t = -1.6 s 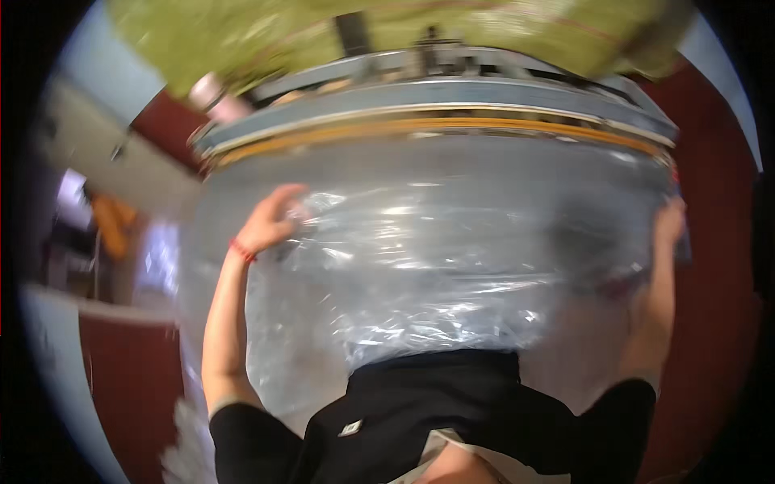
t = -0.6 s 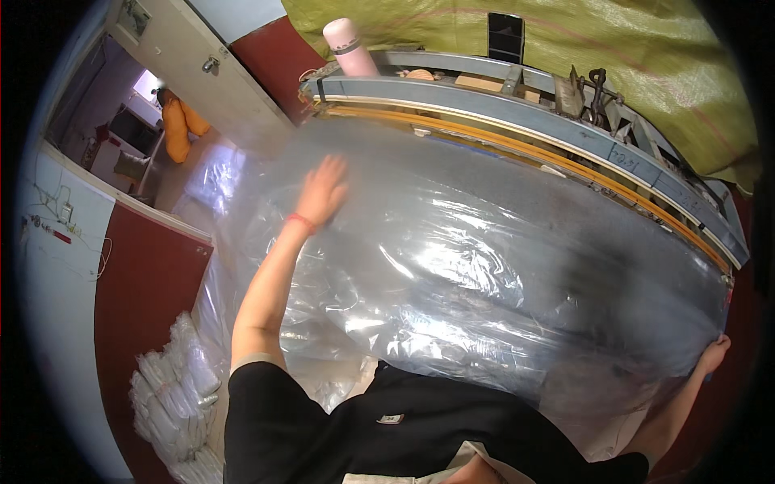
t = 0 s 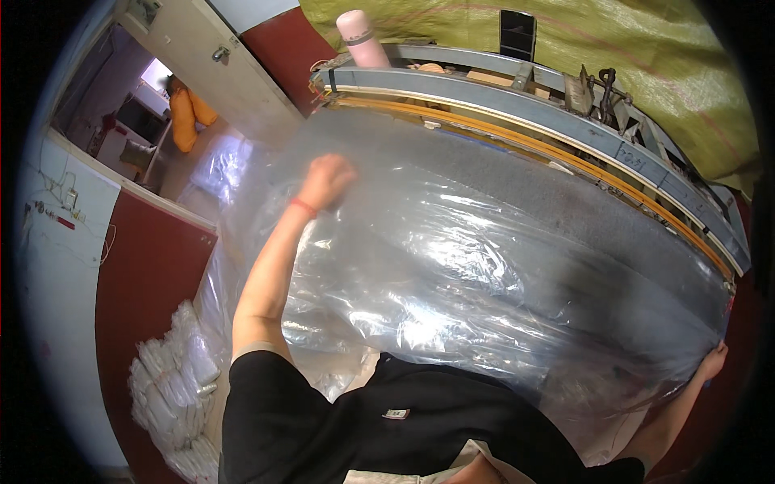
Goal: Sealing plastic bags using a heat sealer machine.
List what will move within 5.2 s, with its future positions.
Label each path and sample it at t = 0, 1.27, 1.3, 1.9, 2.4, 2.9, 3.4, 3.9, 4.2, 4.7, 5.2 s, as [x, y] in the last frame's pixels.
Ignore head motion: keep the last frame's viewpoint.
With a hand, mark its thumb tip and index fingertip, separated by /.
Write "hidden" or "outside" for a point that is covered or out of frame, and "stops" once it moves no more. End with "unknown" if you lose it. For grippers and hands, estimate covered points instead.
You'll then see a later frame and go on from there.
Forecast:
large clear plastic bag: [460, 272] [554, 266] [548, 268] [562, 270] [538, 261] [451, 251] [445, 268] [498, 272] [496, 268] [474, 275] [466, 277]
left hand: [353, 177]/[345, 172] [329, 108]/[332, 114] [328, 112]/[330, 117] [337, 104]/[339, 109] [345, 106]/[346, 107] [341, 157]/[345, 153] [399, 195]/[393, 188] [484, 197]/[488, 197] [430, 313]/[439, 318] [350, 174]/[350, 179] [328, 218]/[326, 216]
right hand: [723, 340]/[723, 342] [728, 300]/[726, 301] [723, 289]/[723, 291] [729, 278]/[730, 281] [734, 288]/[734, 288] [582, 179]/[585, 156] [499, 186]/[503, 192] [586, 201]/[588, 202] [706, 283]/[705, 284] [718, 360]/[717, 362] [718, 363]/[717, 366]

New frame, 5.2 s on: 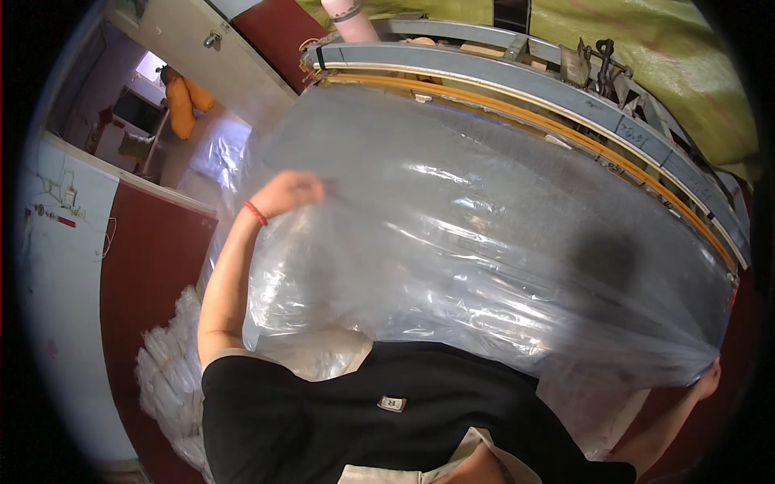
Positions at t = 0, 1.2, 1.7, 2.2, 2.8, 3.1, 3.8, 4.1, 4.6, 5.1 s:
large clear plastic bag: [460, 254] [556, 248] [554, 247] [547, 242] [456, 232] [434, 227] [484, 269] [485, 239] [500, 271] [511, 271]
left hand: [319, 196]/[316, 194] [348, 82]/[350, 90] [335, 77]/[335, 85] [334, 82]/[334, 83] [332, 110]/[331, 107] [312, 122]/[305, 111] [368, 241]/[380, 243] [360, 93]/[351, 66] [402, 236]/[400, 212] [460, 182]/[461, 160]
right hand: [718, 359]/[716, 362] [739, 318]/[736, 321] [731, 266]/[729, 274] [735, 271]/[736, 273] [709, 203]/[715, 188] [429, 127]/[441, 116] [689, 279]/[686, 281] [710, 317]/[705, 322] [711, 352]/[708, 354] [715, 376]/[714, 372]

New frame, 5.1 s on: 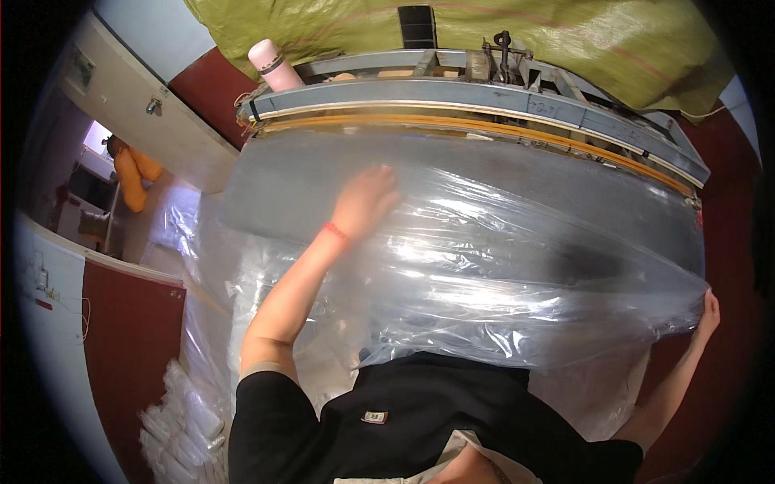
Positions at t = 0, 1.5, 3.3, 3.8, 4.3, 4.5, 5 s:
large clear plastic bag: [466, 266] [491, 231] [431, 262] [435, 246] [422, 241] [436, 235] [528, 272]
left hand: [396, 197]/[392, 177] [309, 121]/[312, 128] [390, 202]/[389, 177] [328, 211]/[326, 205] [278, 194]/[271, 188] [288, 167]/[270, 148] [583, 238]/[582, 241]
right hand: [710, 292]/[707, 289] [669, 181]/[670, 185] [496, 176]/[489, 172] [697, 232]/[692, 232] [704, 244]/[704, 245] [702, 248]/[702, 245] [695, 237]/[690, 240]

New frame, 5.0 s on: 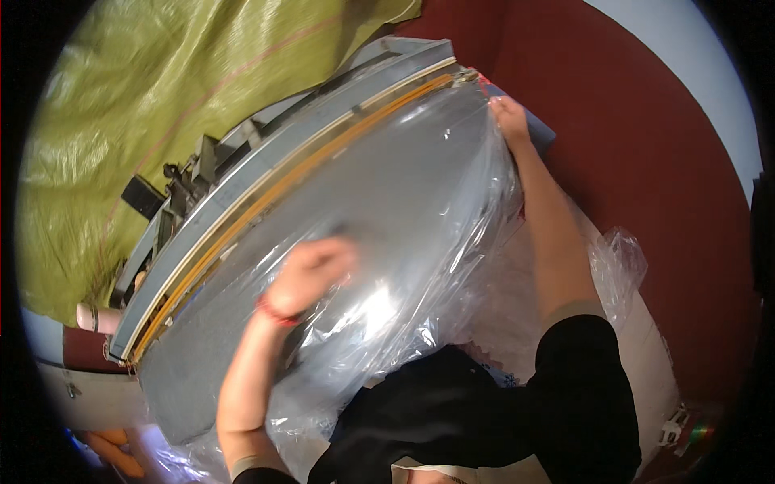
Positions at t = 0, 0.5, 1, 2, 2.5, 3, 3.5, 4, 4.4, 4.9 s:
large clear plastic bag: [381, 284] [367, 262] [320, 348] [301, 333] [309, 340] [312, 308] [312, 298] [288, 314] [257, 355] [342, 308]
left hand: [352, 254]/[359, 252] [483, 182]/[483, 175] [254, 456]/[255, 449] [201, 360]/[185, 345] [193, 334]/[188, 338] [155, 334]/[162, 331] [150, 328]/[156, 334] [148, 339]/[150, 341] [147, 388]/[146, 389] [232, 435]/[228, 423]
right hand: [496, 101]/[495, 107] [494, 98]/[493, 105] [502, 96]/[500, 95] [510, 91]/[509, 94] [566, 90]/[559, 87] [510, 75]/[502, 79] [437, 79]/[441, 82] [408, 76]/[415, 73] [257, 247]/[262, 245] [489, 127]/[494, 126]

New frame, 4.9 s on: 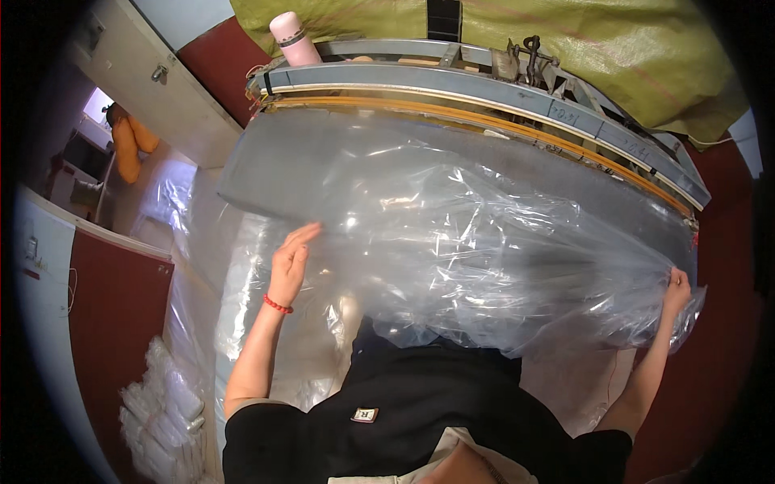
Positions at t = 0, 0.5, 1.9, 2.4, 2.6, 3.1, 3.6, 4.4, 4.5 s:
large clear plastic bag: [472, 254] [481, 253] [471, 255] [479, 250] [482, 241] [477, 239] [474, 232] [458, 259] [461, 265]
left hand: [315, 248]/[323, 235] [350, 172]/[355, 165] [330, 172]/[318, 167] [362, 137]/[355, 139] [339, 112]/[338, 115] [327, 101]/[323, 106] [331, 145]/[319, 139] [452, 232]/[460, 222] [463, 237]/[472, 225]
right hand: [675, 267]/[676, 270] [675, 270]/[676, 271] [676, 270]/[676, 272] [676, 264]/[677, 265] [676, 239]/[674, 239] [662, 196]/[663, 201] [668, 204]/[666, 204] [511, 192]/[516, 150] [439, 157]/[443, 119]

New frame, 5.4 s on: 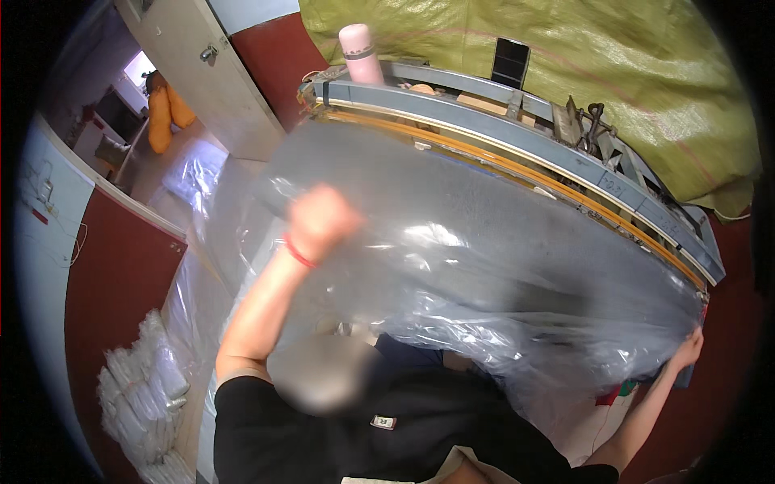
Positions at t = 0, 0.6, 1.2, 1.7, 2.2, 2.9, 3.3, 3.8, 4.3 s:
large clear plastic bag: [466, 296] [438, 303] [449, 270] [459, 253] [521, 334] stops
large clear plastic bag: hidden hidden hidden [232, 266] [252, 275] [237, 344] [330, 293] [292, 173] [362, 241]
left hand: [345, 207]/[335, 212] [263, 181]/[274, 175] [311, 149]/[298, 137] [236, 192]/[239, 190] [226, 294]/[225, 293] [276, 273]/[265, 273] [229, 270]/[227, 261] [87, 305]/[68, 306] [317, 295]/[318, 281]
right hand: [698, 328]/[697, 327] [695, 337]/[695, 336] [697, 331]/[699, 335] [715, 313]/[718, 322] [698, 255]/[701, 254] [336, 359]/[329, 335] [487, 172]/[484, 170] [553, 60]/[551, 37] [493, 224]/[477, 210]

